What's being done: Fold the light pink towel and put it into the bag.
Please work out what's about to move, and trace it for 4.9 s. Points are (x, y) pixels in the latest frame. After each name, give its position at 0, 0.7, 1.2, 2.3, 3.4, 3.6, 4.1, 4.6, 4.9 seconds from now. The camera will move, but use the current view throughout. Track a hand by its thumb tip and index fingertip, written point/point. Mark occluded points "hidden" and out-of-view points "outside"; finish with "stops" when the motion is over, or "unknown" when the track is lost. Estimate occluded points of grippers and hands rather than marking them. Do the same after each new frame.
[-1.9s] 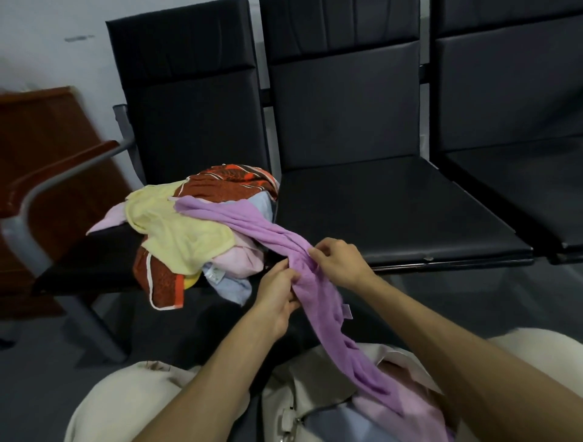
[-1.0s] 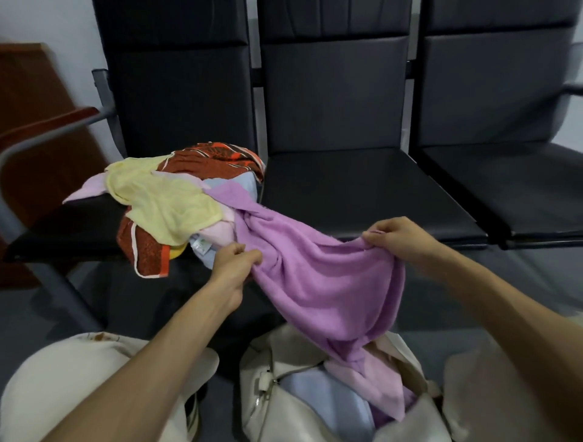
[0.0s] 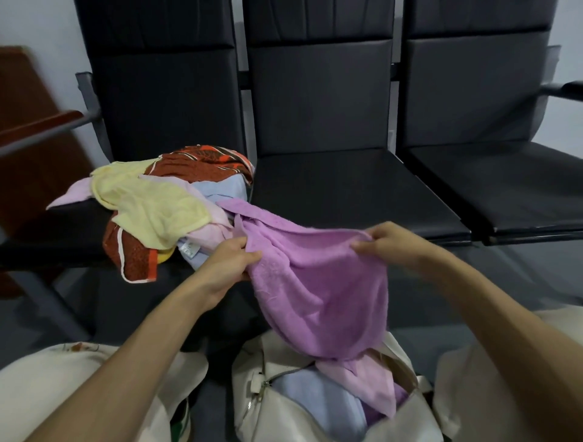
purple-pink towel: (319, 284) (342, 270) (328, 270) (330, 275) (313, 259) (311, 265) (319, 248) (319, 228) (318, 231)
left hand: (262, 249)/(272, 243) (224, 208)/(241, 211) (215, 198)/(217, 200) (229, 235)/(227, 205) (208, 194)/(210, 183) (207, 194)/(211, 188) (223, 175)/(226, 168) (210, 141)/(214, 134) (211, 135)/(216, 137)
right hand: (350, 248)/(358, 262) (445, 194)/(436, 192) (423, 203)/(413, 206) (420, 194)/(420, 188) (411, 187)/(421, 170) (402, 200)/(413, 178) (436, 166)/(434, 165) (455, 137)/(445, 137) (443, 134)/(432, 131)

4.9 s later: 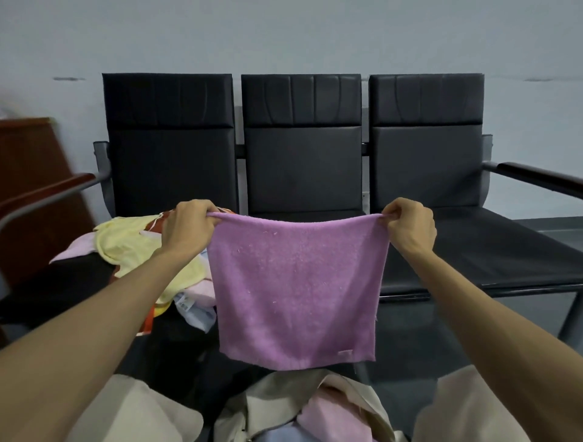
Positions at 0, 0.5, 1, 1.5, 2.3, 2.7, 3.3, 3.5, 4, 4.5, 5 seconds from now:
purple-pink towel: (297, 290) (297, 263) (301, 282) (299, 269) (298, 272) (297, 272) (297, 279) (281, 279) (290, 280) (293, 283) (283, 287)
left hand: (214, 212)/(217, 213) (236, 205)/(235, 201) (249, 265)/(250, 268) (252, 262)/(254, 261) (241, 268)/(243, 273) (243, 279)/(230, 278) (241, 261)/(235, 262) (221, 244)/(227, 253) (281, 247)/(284, 238) (292, 267)/(299, 262) (258, 280)/(247, 241)
right hand: (391, 214)/(384, 212) (365, 202)/(360, 202) (353, 269)/(344, 271) (347, 257)/(339, 260) (358, 270)/(363, 279) (356, 272)/(367, 276) (340, 272)/(347, 277) (328, 271)/(331, 277) (318, 274)/(312, 277) (310, 259)/(307, 275) (289, 262)/(284, 263)

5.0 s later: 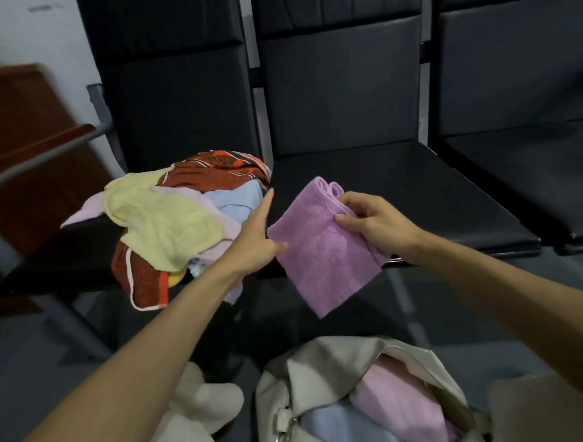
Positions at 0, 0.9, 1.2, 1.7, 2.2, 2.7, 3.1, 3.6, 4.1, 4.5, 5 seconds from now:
purple-pink towel: (326, 248) (383, 435) (381, 435) (378, 438) (375, 433) (343, 400) (319, 411) (318, 401) (332, 405) (338, 393) (338, 393)
off-white zippered bag: (355, 392) outside outside outside outside (375, 440) (376, 439) (377, 440) (374, 440) (350, 381) (350, 381)
left hand: (292, 239)/(272, 187) (332, 412)/(338, 406) (333, 405)/(330, 379) (341, 393)/(335, 376) (328, 361)/(325, 362) (318, 349)/(317, 347) (318, 348)/(319, 346) (314, 355)/(318, 353) (325, 372)/(329, 368) (322, 363)/(327, 355) (220, 274)/(231, 272)
right hand: (334, 213)/(327, 214) (399, 389)/(375, 361) (393, 383)/(373, 362) (389, 384)/(376, 372) (382, 388)/(377, 372) (323, 419)/(314, 372) (317, 406)/(315, 383) (314, 407)/(312, 387) (348, 440)/(329, 428) (378, 392)/(355, 388) (289, 270)/(275, 271)

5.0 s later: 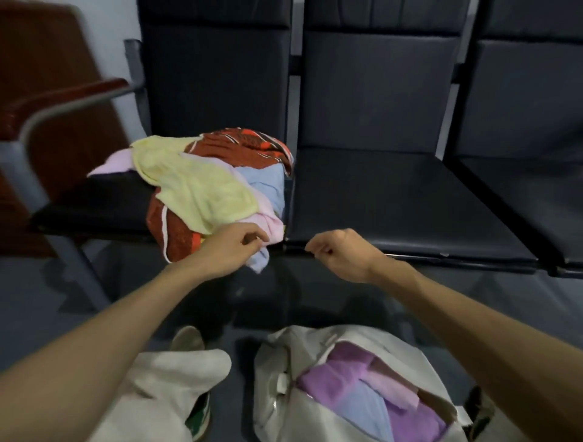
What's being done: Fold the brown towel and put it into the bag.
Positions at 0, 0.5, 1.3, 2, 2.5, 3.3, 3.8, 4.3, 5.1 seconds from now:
pale yellow towel: (196, 187) (199, 183) (277, 184) (316, 216) (304, 222) (297, 229) (324, 265) (326, 264) (369, 272)
left hand: (259, 242)/(269, 242) (210, 219)/(212, 212) (260, 186)/(259, 174) (321, 215)/(311, 201) (314, 217)/(307, 214) (287, 232)/(293, 230) (289, 232)/(294, 223) (291, 212)/(287, 217) (286, 208)/(293, 208)
right hand: (322, 249)/(307, 249) (243, 198)/(259, 197) (383, 152)/(370, 146) (434, 239)/(433, 244) (369, 233)/(371, 219) (369, 216)/(367, 212) (378, 256)/(375, 260) (393, 244)/(387, 246) (502, 218)/(496, 221)

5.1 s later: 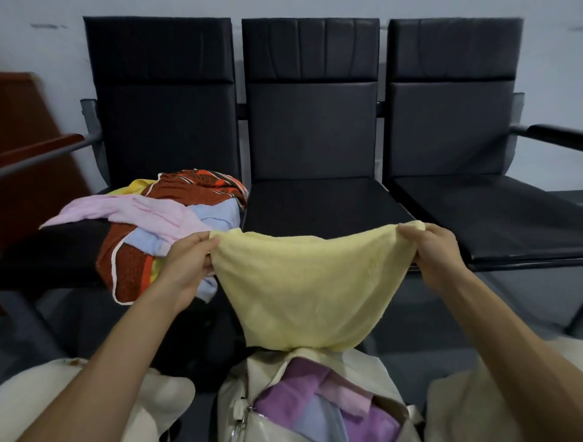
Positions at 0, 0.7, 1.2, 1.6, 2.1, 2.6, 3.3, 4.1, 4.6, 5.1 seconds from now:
pale yellow towel: (308, 287) (302, 294) (296, 287) (313, 324) (309, 306) (307, 313) (314, 317) (308, 321) (309, 302) (313, 254)
left hand: (218, 239)/(225, 237) (216, 258)/(228, 251) (224, 234)/(240, 241) (211, 224)/(224, 227) (215, 233)/(207, 227) (209, 232)/(208, 235) (207, 238)/(220, 236) (212, 242)/(214, 241) (214, 232)/(214, 227) (200, 158)/(207, 158)
right hand: (397, 227)/(397, 230) (379, 250)/(375, 239) (357, 248)/(359, 265) (394, 219)/(391, 228) (408, 226)/(396, 224) (410, 223)/(409, 225) (411, 233)/(407, 241) (373, 259)/(378, 241) (412, 222)/(395, 217) (444, 159)/(423, 165)

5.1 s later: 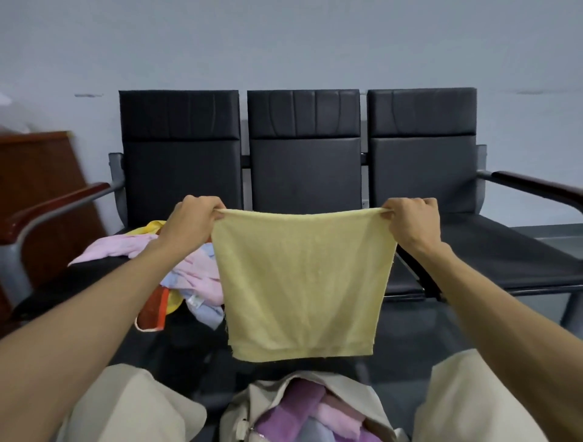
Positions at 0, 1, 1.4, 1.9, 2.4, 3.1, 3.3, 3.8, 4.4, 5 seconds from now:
pale yellow towel: (302, 284) (302, 289) (304, 275) (305, 259) (307, 282) (302, 267) (302, 268) (303, 271) (300, 277) (307, 276)
left hand: (218, 212)/(222, 211) (223, 228)/(223, 227) (232, 214)/(234, 216) (247, 200)/(250, 201) (258, 269)/(259, 272) (248, 253)/(251, 253) (247, 259)/(249, 261) (250, 279)/(240, 280) (247, 276)/(245, 279) (261, 273)/(252, 272)
right hand: (399, 211)/(386, 215) (390, 216)/(384, 218) (393, 214)/(375, 213) (367, 195)/(362, 193) (359, 271)/(351, 276) (359, 246)/(355, 243) (368, 248)/(363, 245) (367, 271)/(366, 274) (357, 273)/(362, 273) (367, 267)/(370, 270)

